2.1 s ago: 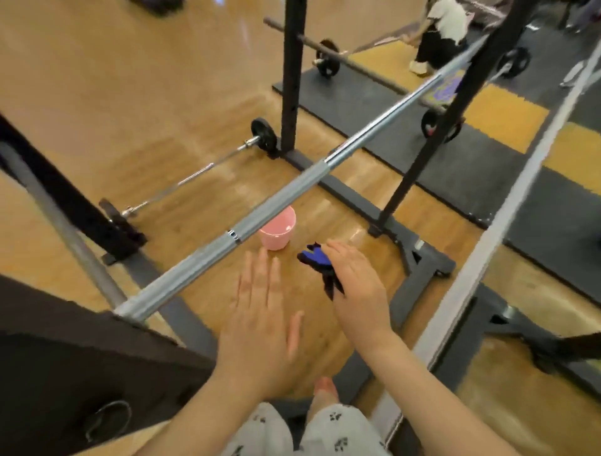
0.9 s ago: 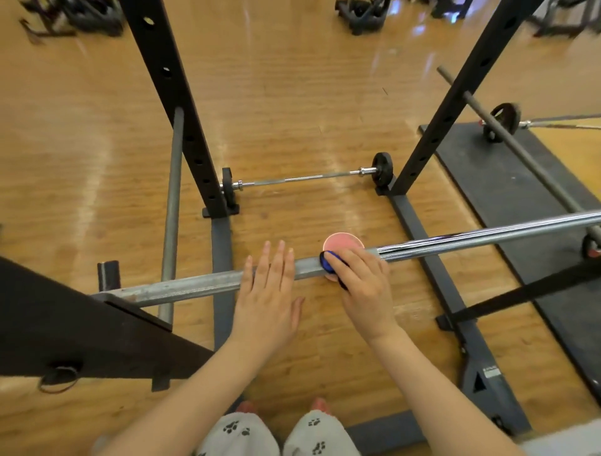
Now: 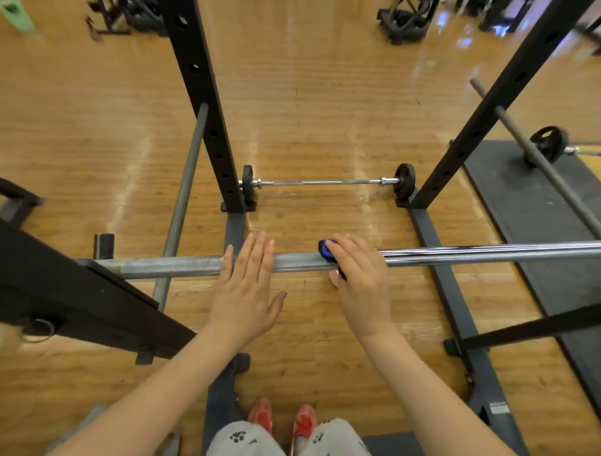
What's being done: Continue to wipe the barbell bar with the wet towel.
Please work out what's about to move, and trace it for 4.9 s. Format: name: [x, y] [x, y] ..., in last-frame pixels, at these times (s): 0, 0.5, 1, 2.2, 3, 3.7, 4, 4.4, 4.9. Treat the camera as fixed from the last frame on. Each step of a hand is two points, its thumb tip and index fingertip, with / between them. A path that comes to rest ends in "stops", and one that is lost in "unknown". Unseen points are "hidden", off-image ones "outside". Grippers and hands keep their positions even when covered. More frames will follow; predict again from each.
blue and black towel: [328, 251] [306, 258] [327, 261] [321, 256] [307, 253] [315, 258] [328, 260] [332, 262] [343, 259]
left hand: [282, 288]/[263, 239] [284, 287]/[263, 243] [285, 286]/[265, 238] [274, 292]/[260, 247] [270, 290]/[257, 246] [248, 291]/[226, 252] [254, 288]/[235, 248] stops
right hand: [340, 262]/[332, 243] [317, 269]/[308, 247] [335, 271]/[327, 252] [318, 265]/[323, 246] [318, 260]/[308, 243] [329, 267]/[317, 248] [334, 270]/[325, 250] [338, 269]/[330, 251] [350, 265]/[346, 247]

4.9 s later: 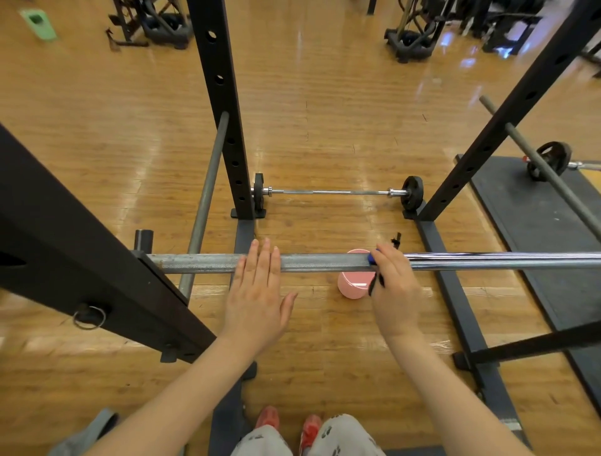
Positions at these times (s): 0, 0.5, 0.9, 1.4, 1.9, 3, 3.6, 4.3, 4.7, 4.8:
blue and black towel: [374, 261] [329, 266] [340, 269] [323, 269] [317, 268] [385, 275] [331, 271] [341, 267] [375, 267] [344, 269]
long silver barbell bar: [411, 261] [411, 261] [411, 261] [411, 261] [411, 261] [422, 260] [392, 261] stops
left hand: [293, 287]/[270, 247] [297, 280]/[268, 249] [294, 284]/[269, 247] [296, 285]/[269, 247] [294, 288]/[268, 246] [320, 253]/[303, 262] [283, 265]/[263, 243] [278, 289]/[245, 257] [285, 285]/[251, 241] [285, 290]/[250, 242]
right hand: [382, 267]/[376, 250] [336, 278]/[331, 256] [347, 269]/[343, 254] [329, 280]/[321, 259] [325, 278]/[316, 259] [391, 270]/[382, 250] [339, 276]/[329, 260] [348, 274]/[343, 254] [380, 277]/[377, 257] [354, 276]/[348, 256]

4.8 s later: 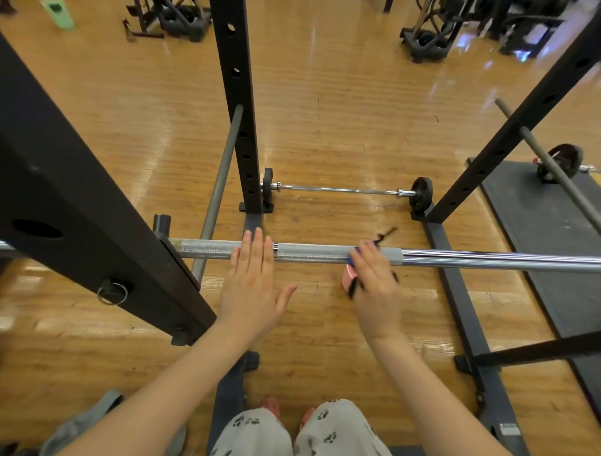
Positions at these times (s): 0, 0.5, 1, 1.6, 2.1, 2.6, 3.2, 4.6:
blue and black towel: [355, 261] [320, 261] [320, 258] [282, 266] [286, 262] [293, 262] [282, 263] [353, 269]
left hand: [297, 278]/[265, 231] [267, 285]/[235, 246] [262, 289]/[236, 246] [265, 288]/[236, 249] [268, 280]/[237, 251] [266, 288]/[236, 249] [276, 271]/[264, 228] [285, 266]/[276, 237]
right hand: [364, 269]/[359, 249] [330, 270]/[323, 248] [331, 268]/[322, 246] [291, 268]/[288, 248] [297, 268]/[293, 246] [304, 268]/[300, 245] [290, 270]/[285, 248] [359, 271]/[359, 250]

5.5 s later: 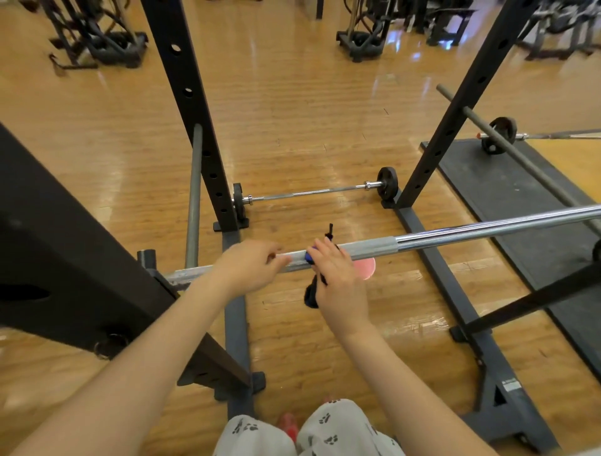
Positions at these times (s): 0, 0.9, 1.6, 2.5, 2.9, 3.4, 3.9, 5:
blue and black towel: [313, 267] [355, 254] [298, 269] [377, 254] [316, 272] [298, 273] [313, 274] [328, 263]
left hand: [291, 254]/[285, 253] [270, 282]/[250, 229] [272, 286]/[255, 231] [274, 291]/[252, 235] [275, 291]/[253, 235] [279, 293]/[253, 236] [284, 286]/[253, 241] [290, 251]/[285, 252]
right hand: [323, 265]/[314, 247] [357, 268]/[353, 248] [309, 273]/[304, 251] [383, 266]/[377, 243] [324, 271]/[314, 252] [306, 273]/[295, 254] [322, 272]/[315, 253] [342, 264]/[327, 245]

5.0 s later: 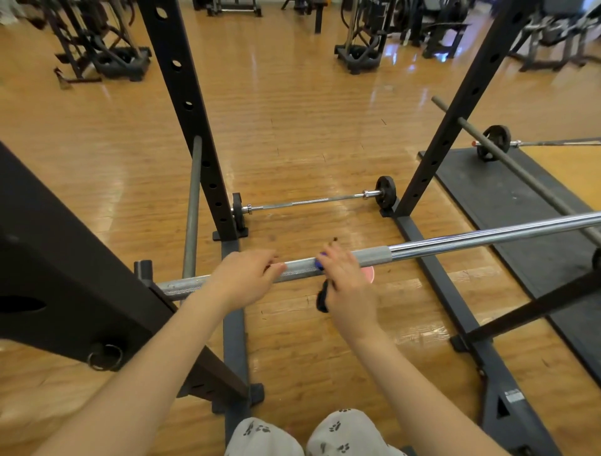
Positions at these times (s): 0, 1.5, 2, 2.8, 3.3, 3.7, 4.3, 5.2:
blue and black towel: [322, 273] [348, 263] [370, 263] [281, 289] [300, 279] [352, 260] [379, 255] [391, 269]
long silver barbell bar: [390, 253] [401, 249] [401, 249] [401, 249] [401, 249] [401, 249] [401, 249] [421, 248]
left hand: [285, 261]/[280, 261] [271, 295]/[240, 264] [258, 309]/[240, 251] [265, 303]/[241, 252] [263, 305]/[238, 246] [264, 303]/[238, 252] [275, 290]/[240, 261] [295, 266]/[282, 284]
right hand: [336, 273]/[321, 254] [351, 275]/[347, 258] [376, 279]/[369, 257] [294, 286]/[287, 266] [309, 281]/[303, 261] [358, 273]/[353, 253] [382, 270]/[377, 250] [402, 258]/[395, 237]

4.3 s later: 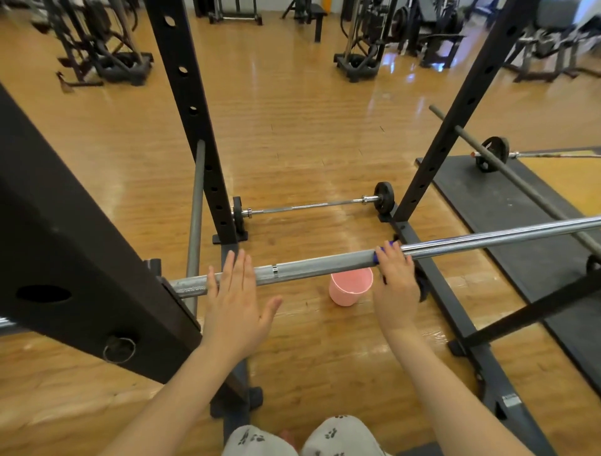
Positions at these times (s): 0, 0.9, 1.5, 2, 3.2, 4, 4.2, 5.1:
blue and black towel: [381, 256] [392, 269] [329, 281] [354, 279] [312, 275] [237, 299] [248, 293] [211, 292]
long silver barbell bar: [408, 251] [421, 249] [390, 255] stops
left hand: [282, 288]/[246, 261] [300, 266]/[288, 283] [263, 288]/[236, 267] [265, 291]/[236, 267] [258, 307]/[217, 281] [232, 312]/[183, 299] [217, 316]/[157, 296] [216, 302]/[147, 311]
right hand: [384, 271]/[379, 252] [403, 258]/[397, 238] [334, 281]/[322, 266] [355, 273]/[347, 258] [321, 285]/[310, 263] [229, 277]/[198, 272] [241, 301]/[202, 271] [205, 297]/[172, 288]

